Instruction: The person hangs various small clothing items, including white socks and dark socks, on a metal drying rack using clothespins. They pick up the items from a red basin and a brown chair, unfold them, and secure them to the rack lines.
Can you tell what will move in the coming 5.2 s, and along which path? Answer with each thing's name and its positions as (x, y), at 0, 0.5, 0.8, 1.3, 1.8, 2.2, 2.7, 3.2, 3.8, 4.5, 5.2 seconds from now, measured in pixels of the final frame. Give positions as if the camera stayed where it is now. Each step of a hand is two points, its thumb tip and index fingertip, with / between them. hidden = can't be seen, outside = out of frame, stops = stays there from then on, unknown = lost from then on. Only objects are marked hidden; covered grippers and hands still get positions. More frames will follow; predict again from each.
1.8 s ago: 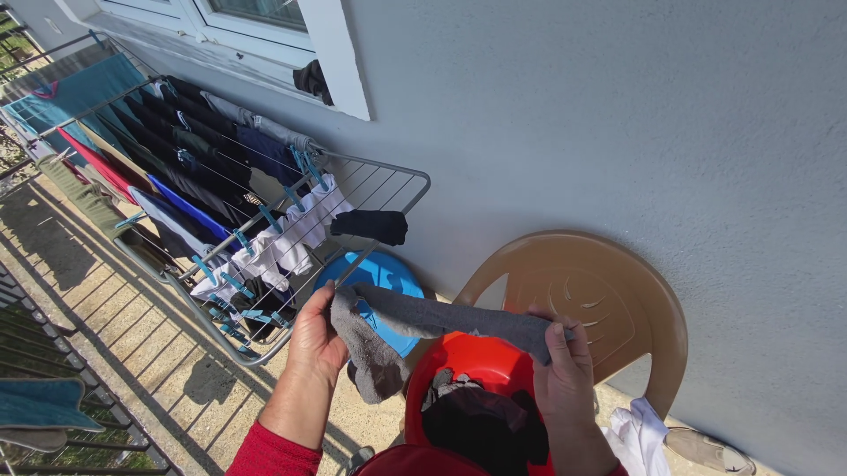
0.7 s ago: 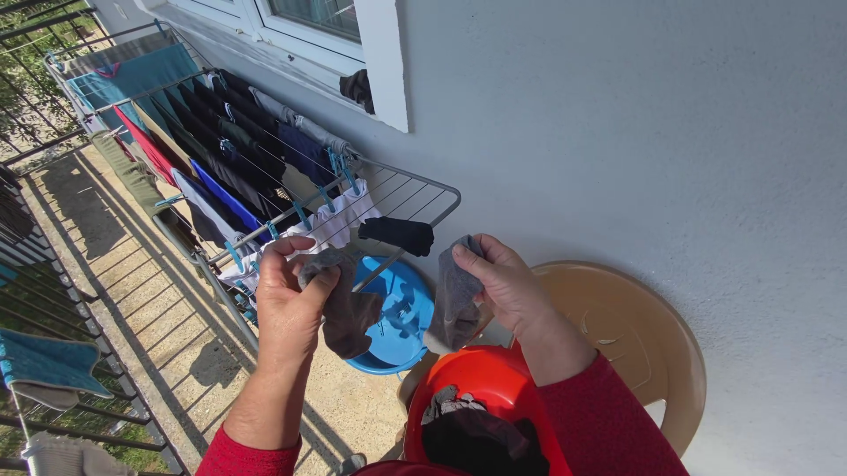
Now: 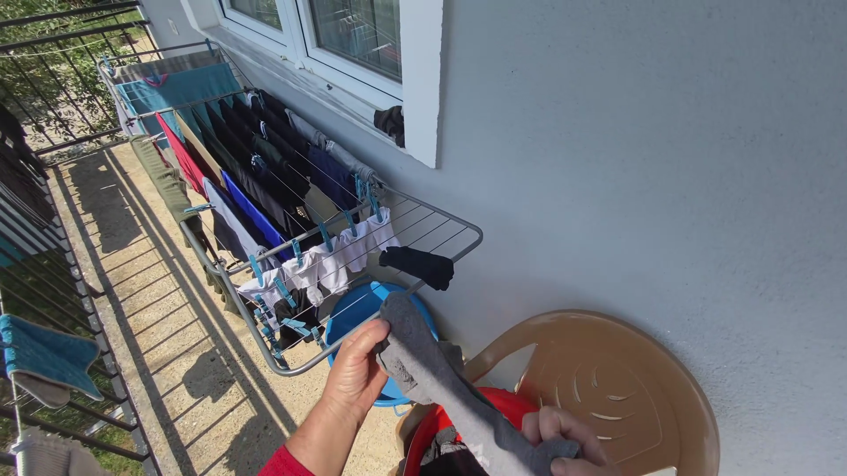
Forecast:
first pair of gray socks: (450, 390) (435, 414) (438, 427) (427, 436) (438, 455) (440, 459) (438, 453) (427, 437) (345, 434) (268, 407) (286, 423)
blue clothespin: hidden hidden hidden hidden hidden hidden hidden hidden hidden (361, 362) (426, 393)
left hand: (389, 327)/(390, 329) (428, 378)/(430, 390) (397, 386)/(409, 351) (406, 377)/(394, 382) (434, 419)/(423, 414) (415, 423)/(410, 425) (412, 397)/(408, 405) (406, 400)/(418, 400) (324, 405)/(332, 406) (270, 400)/(279, 396) (286, 425)/(295, 418)
right hand: (553, 464)/(563, 449) (482, 383)/(471, 388) (494, 382)/(487, 384) (454, 400)/(461, 410) (433, 417)/(437, 410) (435, 437)/(447, 431) (445, 405)/(446, 404) (415, 417)/(426, 403) (354, 399)/(349, 400) (357, 372)/(354, 374) (449, 370)/(433, 379)

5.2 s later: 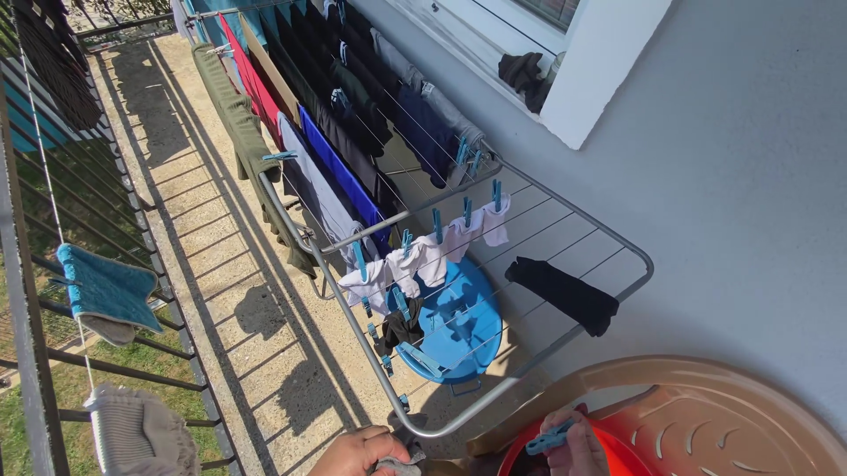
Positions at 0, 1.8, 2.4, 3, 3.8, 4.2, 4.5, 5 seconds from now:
first pair of gray socks: (401, 464) (381, 426) (381, 422) (374, 431) (432, 456) (436, 447) (436, 410) (427, 387)
blue clothespin: (547, 440) (403, 367) (410, 368) (415, 370) (485, 469) (458, 452) (467, 413) (448, 393)
blue clothespin: (404, 402) (383, 363) hidden hidden outside (475, 454) (480, 417) (475, 395)
left hand: (402, 469)/(409, 458) (383, 433)/(381, 443) (367, 420)/(382, 426) (384, 443)/(379, 429) (433, 450)/(435, 441) (436, 442)/(438, 438) (399, 429)/(406, 422) (429, 379)/(420, 378)
right hand: (580, 422)/(555, 423) (381, 382)/(376, 365) (428, 352)/(418, 353) (392, 366)/(391, 364) outside/(497, 470) (446, 462)/(459, 448) (449, 423)/(451, 406) (449, 403)/(452, 385)

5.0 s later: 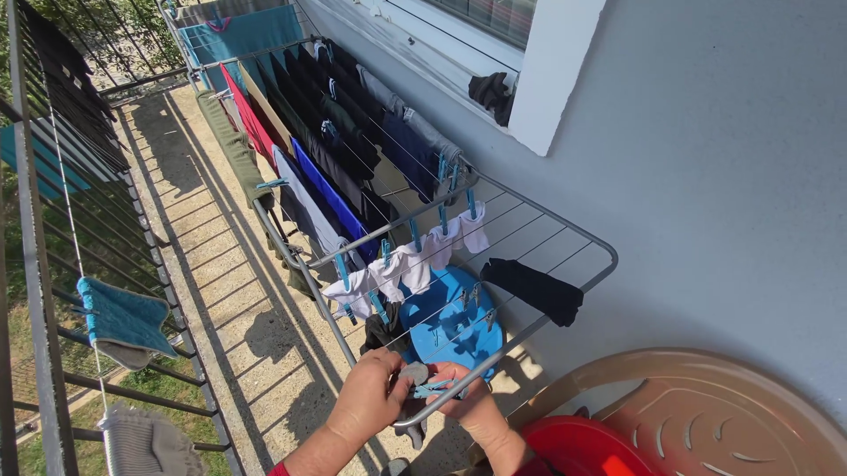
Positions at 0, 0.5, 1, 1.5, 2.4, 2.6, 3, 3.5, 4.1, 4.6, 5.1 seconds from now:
blue clothespin: (427, 390) (487, 397) (450, 387) (411, 377) stops
blue clothespin: (450, 389) (524, 419) hidden hidden hidden hidden outside outside outside outside outside
left hand: (406, 376)/(398, 375) (408, 370)/(401, 369) (402, 396)/(388, 386) (381, 395)/(373, 382) outside outside outside (584, 464)/(581, 460) outside outside (607, 453)/(608, 420)
right hand: (428, 400)/(431, 383) (490, 420)/(497, 399) (415, 385)/(417, 378) (570, 422)/(553, 417) outside outside outside outside outside outside outside

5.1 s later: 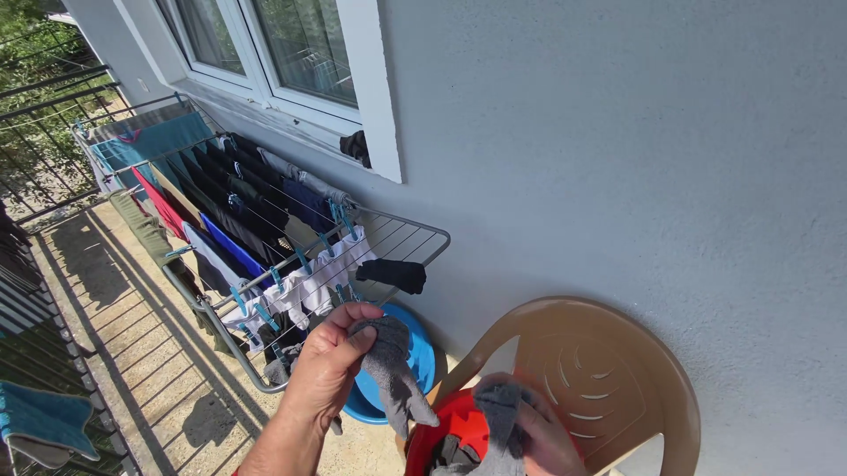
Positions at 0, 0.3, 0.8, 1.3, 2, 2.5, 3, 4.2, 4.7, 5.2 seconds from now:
second pair of gray socks: (443, 397) (405, 387) (339, 385) (308, 406) (230, 431) (216, 446) (240, 457) (232, 454) (227, 470) (182, 463)
blue clothespin: (498, 405) (483, 403) (462, 400) (361, 414) (270, 422) (286, 431) (287, 443) (275, 440) (271, 427) (242, 447)
left hand: (376, 331)/(382, 314) (349, 350)/(358, 318) (206, 371)/(202, 351) (255, 416)/(297, 442) (225, 442)/(238, 408) (199, 444)/(196, 448) (234, 449)/(230, 446) (228, 454)/(222, 441) (205, 462)/(243, 445) (172, 447)/(210, 452)
right hand: (505, 397)/(487, 379) (443, 406)/(421, 408) (436, 399)/(435, 369) (357, 386)/(342, 363) (235, 423)/(240, 425) (260, 414)/(271, 406) (262, 431)/(270, 418) (239, 454)/(258, 436) (235, 434)/(238, 435) (243, 430)/(241, 423)

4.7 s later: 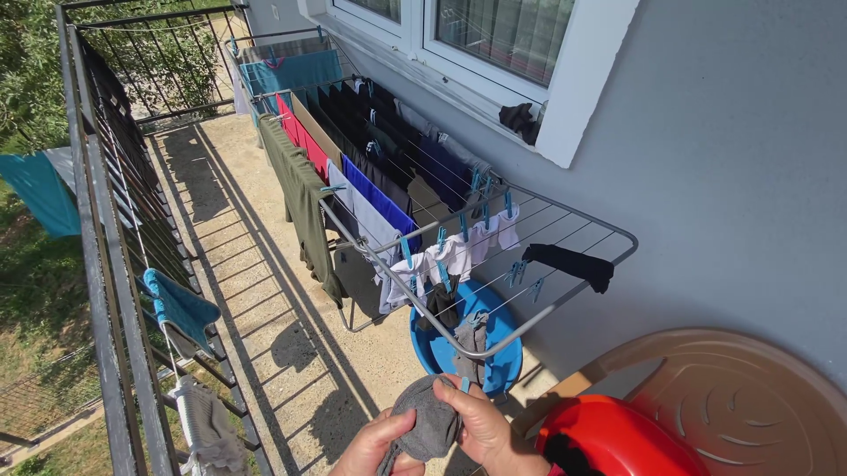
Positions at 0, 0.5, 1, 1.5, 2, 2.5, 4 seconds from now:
second pair of gray socks: (423, 418) (396, 402) (403, 381) (394, 386) (406, 390) (432, 363) (473, 415)
blue clothespin: (463, 389) (448, 402) (487, 366) (485, 379) (463, 355) (502, 322) (508, 399)
left hand: (410, 405)/(434, 397) (387, 384)/(415, 398) (404, 374)/(409, 382) (366, 371)/(358, 331) (362, 346)/(359, 333) (370, 386)/(368, 382) (445, 407)/(444, 396)
right hand: (434, 386)/(424, 385) (454, 387)/(442, 378) (464, 360)/(472, 364) (461, 370)/(449, 363) (437, 354)/(444, 362) (476, 318)/(490, 308) (479, 406)/(484, 401)

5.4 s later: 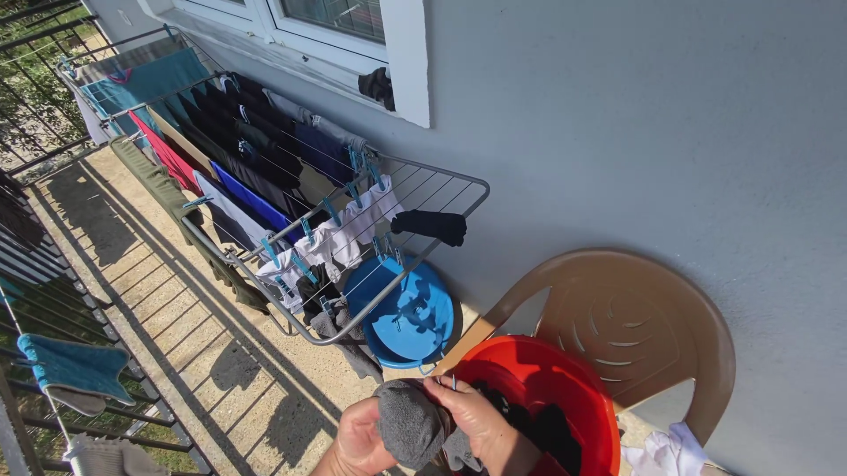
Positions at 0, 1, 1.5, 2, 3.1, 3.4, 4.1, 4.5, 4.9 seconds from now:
second pair of gray socks: (414, 423) (430, 372) (434, 386) (440, 383) (442, 402) (435, 394) (422, 383) (388, 322) (369, 316)
blue clothespin: (450, 383) (516, 339) (488, 328) (467, 338) (476, 363) (466, 385) (432, 340) (400, 304) (386, 293)
left hand: (386, 393)/(438, 387) (349, 350)/(339, 345) (383, 349)/(393, 330) (425, 372)/(422, 363) (422, 384)/(427, 376) (423, 374)/(423, 368) (402, 357)/(396, 360) (337, 292)/(346, 290) (362, 292)/(355, 293)
right hand: (420, 386)/(420, 383) (485, 336)/(483, 327) (473, 323)/(455, 332) (446, 348)/(435, 347) (453, 355)/(454, 357) (431, 392)/(432, 362) (410, 342)/(409, 341) (383, 303)/(379, 305) (370, 292)/(370, 288)

